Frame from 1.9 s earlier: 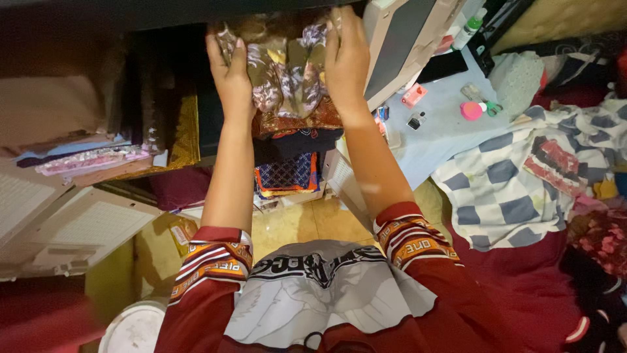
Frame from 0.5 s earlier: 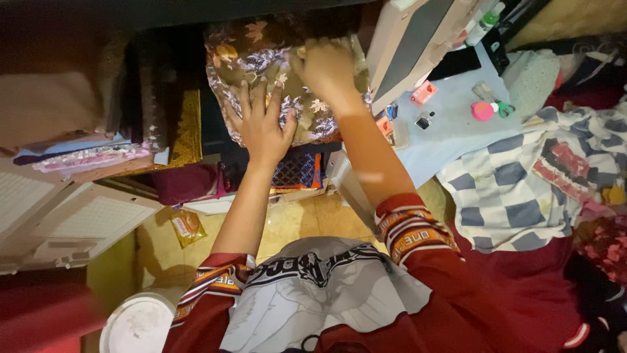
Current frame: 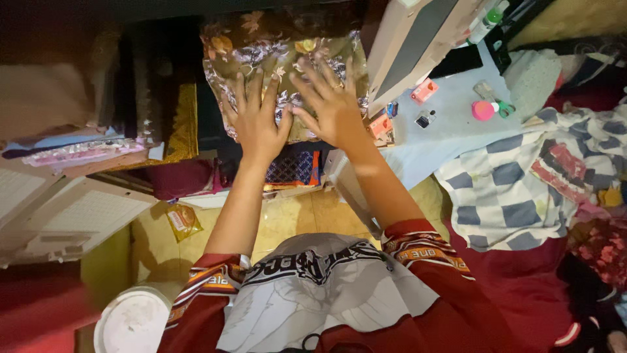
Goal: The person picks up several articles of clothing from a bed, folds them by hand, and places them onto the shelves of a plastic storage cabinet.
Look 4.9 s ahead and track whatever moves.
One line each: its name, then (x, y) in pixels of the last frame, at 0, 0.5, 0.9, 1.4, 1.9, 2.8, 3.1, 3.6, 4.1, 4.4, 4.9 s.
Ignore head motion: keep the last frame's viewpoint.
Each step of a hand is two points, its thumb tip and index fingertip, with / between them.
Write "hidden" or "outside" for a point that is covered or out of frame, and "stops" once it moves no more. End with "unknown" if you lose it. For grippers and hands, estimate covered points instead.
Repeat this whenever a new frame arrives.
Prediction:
left hand: (289, 107)/(276, 78) (276, 143)/(280, 104) (289, 132)/(288, 136) (286, 129)/(283, 123) (283, 123)/(282, 121) (278, 108)/(269, 83) (283, 93)/(279, 71) (310, 122)/(308, 101) (454, 192)/(475, 179) (545, 244)/(565, 232) (616, 302)/outside
right hand: (294, 111)/(295, 76) (315, 141)/(303, 108) (328, 112)/(311, 75) (315, 130)/(323, 128) (319, 108)/(328, 109) (318, 128)/(316, 116) (302, 90)/(307, 57) (330, 128)/(342, 97) (471, 189)/(486, 172) (551, 252)/(559, 241) (615, 324)/(622, 318)

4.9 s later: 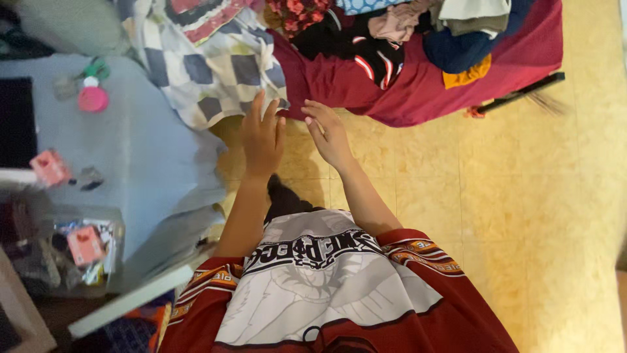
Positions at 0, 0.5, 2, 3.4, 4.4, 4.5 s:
blue shirt with white circles: (367, 5) (367, 5) outside outside outside outside
left hand: (282, 119)/(276, 99) (290, 34)/(287, 11) outside outside outside outside
right hand: (308, 120)/(304, 110) (321, 44)/(321, 33) outside outside outside outside

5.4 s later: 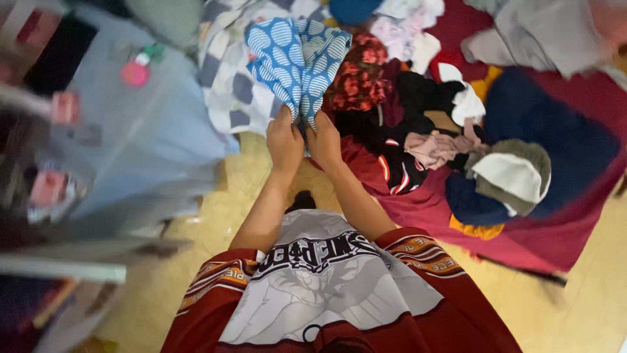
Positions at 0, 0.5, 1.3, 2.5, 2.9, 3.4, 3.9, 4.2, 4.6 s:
blue shirt with white circles: (298, 64) (173, 179) outside outside outside outside outside outside outside
left hand: (291, 127)/(290, 101) (208, 231)/(190, 215) outside outside outside outside outside outside outside
right hand: (309, 127)/(310, 115) (228, 213)/(218, 201) outside outside outside outside outside outside outside

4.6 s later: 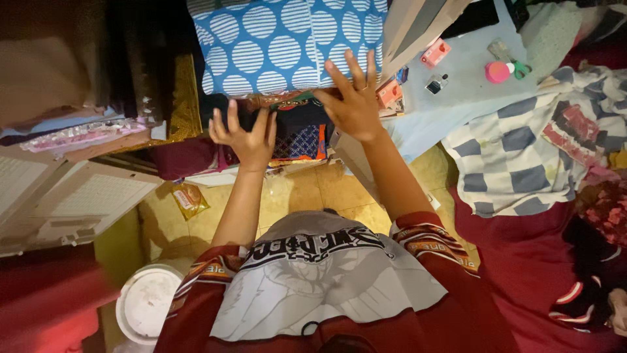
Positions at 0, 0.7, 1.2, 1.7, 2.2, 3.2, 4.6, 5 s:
left hand: (273, 115)/(267, 113) (241, 103)/(243, 104) (274, 79)/(266, 61) (274, 71)/(241, 34) (315, 127)/(317, 113) (513, 273)/(529, 263) outside outside
right hand: (322, 96)/(318, 92) (338, 81)/(343, 88) (325, 51)/(327, 29) (311, 51)/(321, 6) (344, 105)/(356, 73) (548, 301)/(560, 294) outside outside

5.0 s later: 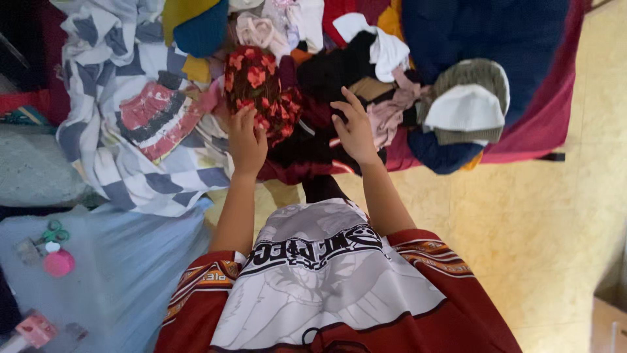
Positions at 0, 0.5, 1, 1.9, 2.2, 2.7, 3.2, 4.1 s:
red garment with floral print: (261, 93) (261, 93) (272, 90) (301, 101) (313, 75) outside (331, 20) (355, 5)
left hand: (259, 125)/(254, 109) (246, 96)/(235, 81) (277, 95)/(265, 66) (288, 93)/(283, 74) (285, 53)/(286, 34) outside outside outside
right hand: (337, 121)/(335, 108) (306, 92)/(305, 81) (285, 84)/(293, 55) (326, 96)/(325, 84) (352, 73)/(350, 61) outside (356, 32)/(354, 15) outside

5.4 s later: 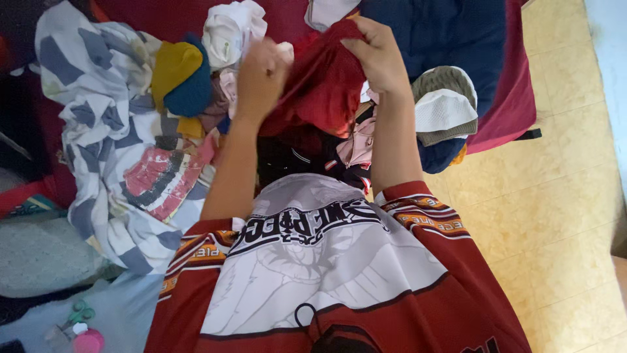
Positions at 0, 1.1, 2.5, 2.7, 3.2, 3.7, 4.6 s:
red garment with floral print: (318, 86) (321, 76) (347, 58) (341, 64) (324, 100) (336, 90) (301, 73)
left hand: (283, 55)/(277, 50) (307, 70)/(297, 51) (337, 75)/(333, 66) (312, 58)/(307, 54) (318, 96)/(308, 82) (268, 95)/(267, 86) (182, 33)/(180, 19)
right hand: (343, 42)/(337, 34) (332, 46)/(340, 55) (397, 16)/(387, 10) (395, 25)/(399, 14) (358, 50)/(357, 45) (444, 8)/(437, 8) (425, 15)/(419, 17)

